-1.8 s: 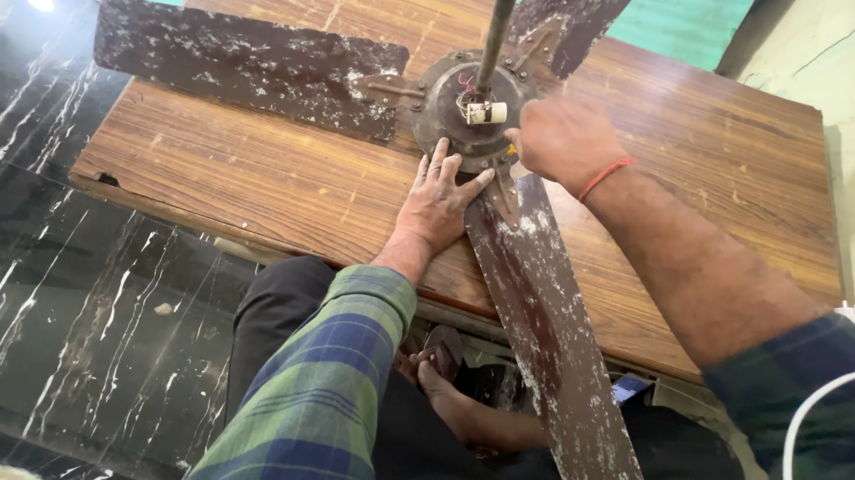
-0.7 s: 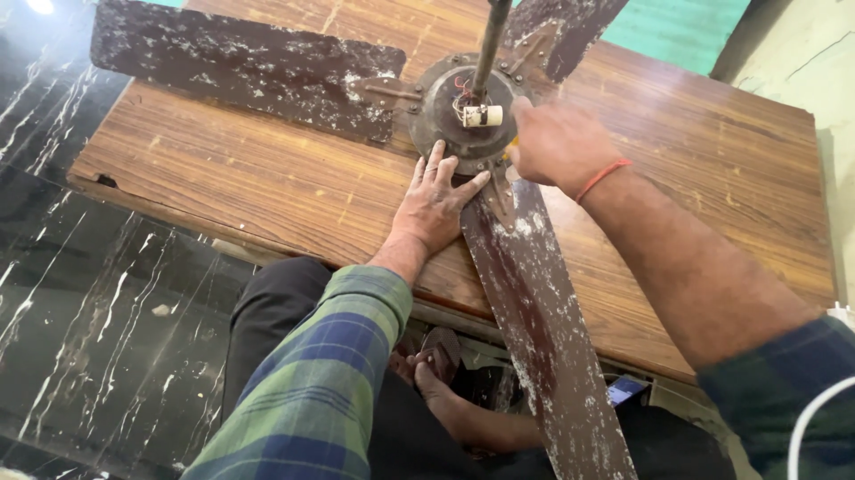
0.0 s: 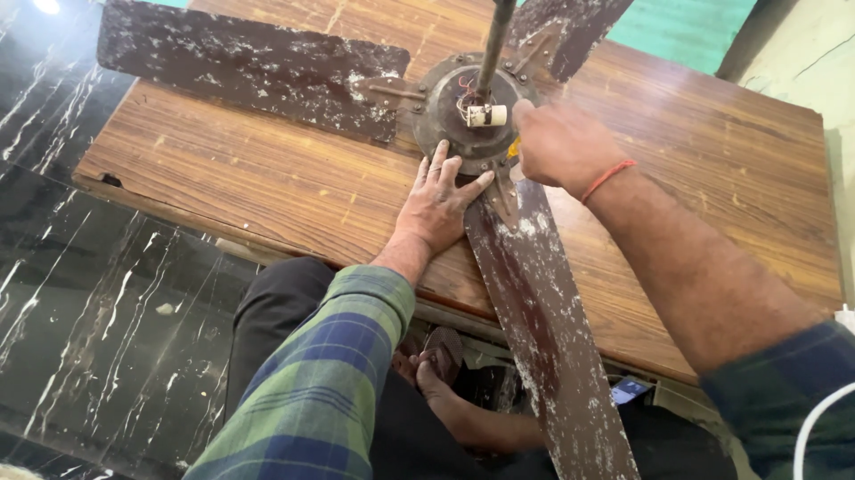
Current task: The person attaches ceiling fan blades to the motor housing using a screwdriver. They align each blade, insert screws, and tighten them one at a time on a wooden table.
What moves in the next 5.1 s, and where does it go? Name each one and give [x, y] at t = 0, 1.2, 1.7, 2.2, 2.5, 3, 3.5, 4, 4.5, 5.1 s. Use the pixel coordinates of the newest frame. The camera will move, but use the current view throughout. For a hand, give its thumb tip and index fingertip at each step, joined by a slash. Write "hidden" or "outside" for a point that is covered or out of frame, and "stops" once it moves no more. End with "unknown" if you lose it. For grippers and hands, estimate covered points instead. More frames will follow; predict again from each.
yellow screwdriver: [514, 147] [508, 156] [508, 155] [509, 154] [513, 149] [500, 155] [492, 161] [491, 158] [490, 159] hidden
left hand: [462, 201]/[491, 173] [461, 200]/[490, 173] [459, 200]/[487, 175] [460, 202]/[486, 178] [462, 204]/[488, 177] [462, 205]/[489, 177] [461, 201]/[490, 179] [457, 197]/[491, 177] [457, 220]/[488, 191] [477, 255]/[500, 227]
right hand: [521, 146]/[536, 131] [507, 147]/[532, 149] [519, 150]/[531, 149] [511, 146]/[533, 151] [518, 152]/[524, 146] [513, 157]/[509, 149] [495, 148]/[514, 140] [493, 147]/[509, 140] [489, 146]/[511, 146] [495, 152]/[499, 143]

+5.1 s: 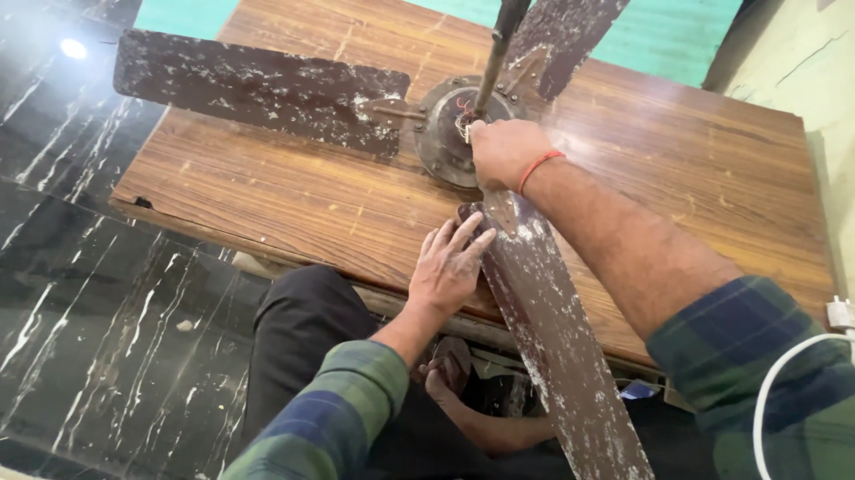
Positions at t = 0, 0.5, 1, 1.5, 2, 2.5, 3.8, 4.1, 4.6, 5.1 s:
yellow screwdriver: hidden hidden [481, 173] [480, 173] [482, 172] hidden [514, 162] [512, 162] [507, 164] [501, 169]
right hand: [484, 161]/[488, 154] [483, 160]/[482, 153] [488, 162]/[493, 153] [482, 163]/[494, 157] [480, 166]/[503, 162] [482, 169]/[492, 164] [530, 161]/[521, 155] [528, 162]/[518, 156] [520, 157]/[516, 158] [507, 166]/[513, 162]

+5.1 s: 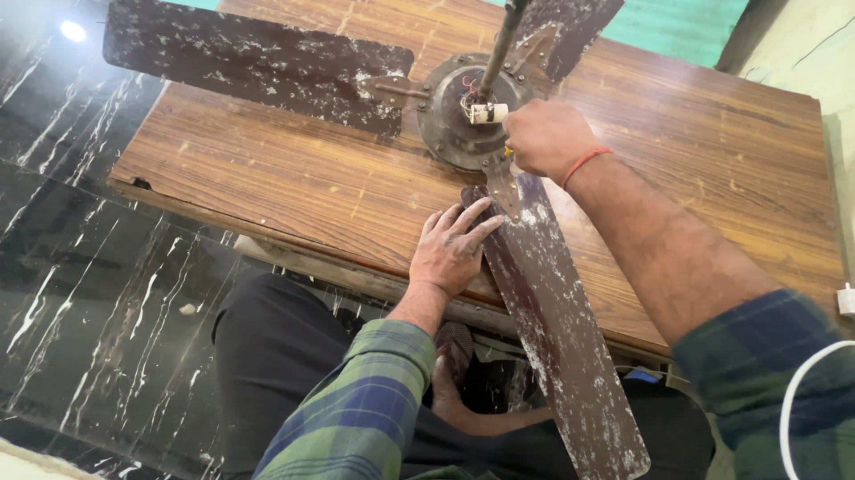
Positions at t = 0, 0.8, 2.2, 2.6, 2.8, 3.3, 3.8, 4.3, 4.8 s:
yellow screwdriver: [509, 151] [592, 188] [604, 202] [602, 203] [603, 203] [603, 213] [603, 220] [610, 182] [552, 141]
left hand: [481, 239]/[501, 217] [478, 241]/[502, 217] [475, 233]/[493, 206] [486, 191]/[476, 186] [499, 184]/[496, 190] [504, 187]/[491, 188] [504, 191]/[494, 187] [504, 192]/[493, 188] [506, 184]/[489, 182]
right hand: [515, 147]/[521, 143] [596, 198]/[595, 178] [588, 211]/[587, 208] [589, 207]/[592, 201] [588, 209]/[593, 201] [586, 218]/[590, 213] [586, 226]/[592, 218] [595, 179]/[598, 170] [547, 144]/[544, 136]

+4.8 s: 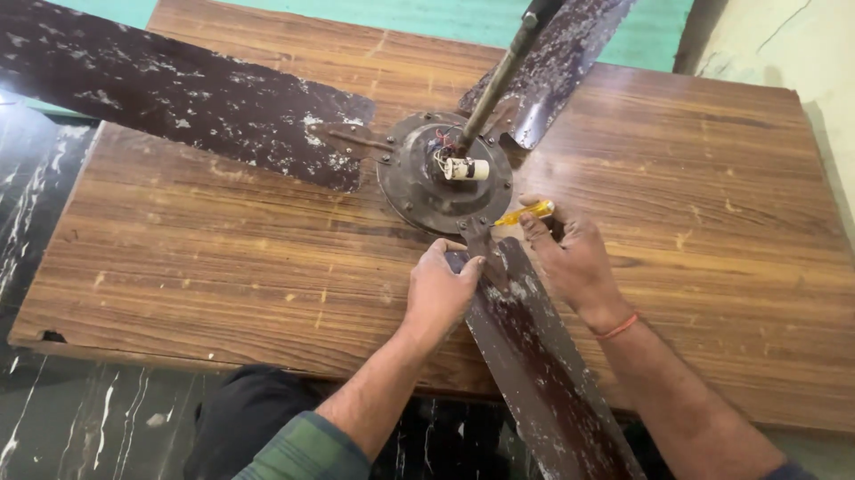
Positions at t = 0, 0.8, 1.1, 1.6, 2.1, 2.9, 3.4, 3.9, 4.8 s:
brown three-blade ceiling fan: [445, 173] [453, 186] stops
yellow screwdriver: [528, 213] [506, 215] [504, 217] [505, 217] [508, 225] [484, 232] [488, 231] [489, 224] [489, 223]
left hand: [481, 260]/[460, 253] [485, 252]/[480, 260] [487, 251]/[477, 246] [482, 248]/[470, 243] [484, 245]/[476, 239] [480, 243]/[483, 251] [481, 246]/[480, 253] [485, 243]/[484, 249] [486, 241]/[479, 248]
right hand: [523, 220]/[517, 206] [503, 224]/[511, 206] [495, 227]/[509, 209] [498, 227]/[514, 210] [502, 230]/[514, 218] [484, 228]/[511, 220] [493, 228]/[501, 223] [493, 219]/[490, 213] [495, 212]/[509, 211]

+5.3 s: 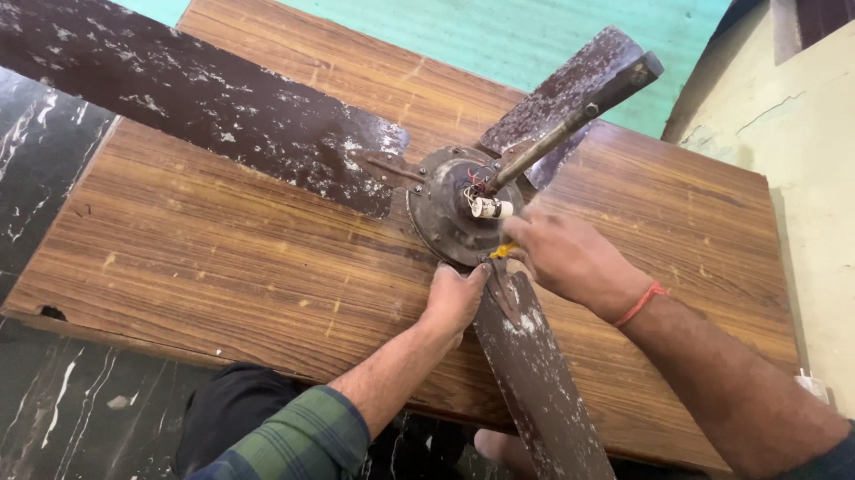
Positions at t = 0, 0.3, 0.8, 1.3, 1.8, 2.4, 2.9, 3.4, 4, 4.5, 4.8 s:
yellow screwdriver: [502, 251] [504, 254] [504, 252] [525, 243] [518, 250] [512, 246] [519, 246] [520, 241] [524, 234] [517, 233] [521, 242]
left hand: [487, 264]/[475, 266] [487, 264]/[476, 263] [489, 263]/[481, 265] [486, 264]/[483, 264] [486, 264]/[483, 264] [487, 263]/[484, 265] [489, 263]/[479, 259] [489, 262]/[478, 256] [488, 258]/[478, 258] [484, 274]/[480, 279] [489, 291]/[493, 307]
right hand: [508, 251]/[518, 247] [510, 250]/[534, 250] [510, 260]/[527, 254] [524, 248]/[538, 236] [522, 245]/[541, 245] [516, 249]/[525, 242] [523, 242]/[536, 230] [521, 247]/[522, 239] [515, 238]/[526, 217] [518, 239]/[520, 224] [521, 235]/[541, 228]

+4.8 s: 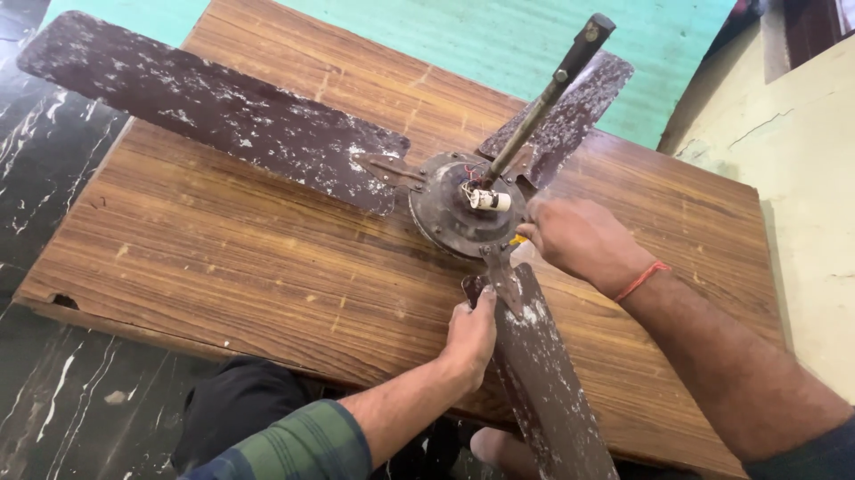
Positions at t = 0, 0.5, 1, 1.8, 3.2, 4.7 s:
yellow screwdriver: [520, 239] [520, 236] [516, 235] [499, 242] [508, 239] [638, 272]
left hand: [488, 289]/[492, 305] [488, 288]/[502, 301] [488, 291]/[507, 303] [492, 287]/[510, 299] [492, 287]/[485, 299] [493, 280]/[512, 285]
right hand: [520, 232]/[539, 226] [518, 222]/[548, 228] [513, 222]/[544, 229] [502, 232]/[515, 224] [510, 240]/[513, 232] [498, 239]/[516, 241]

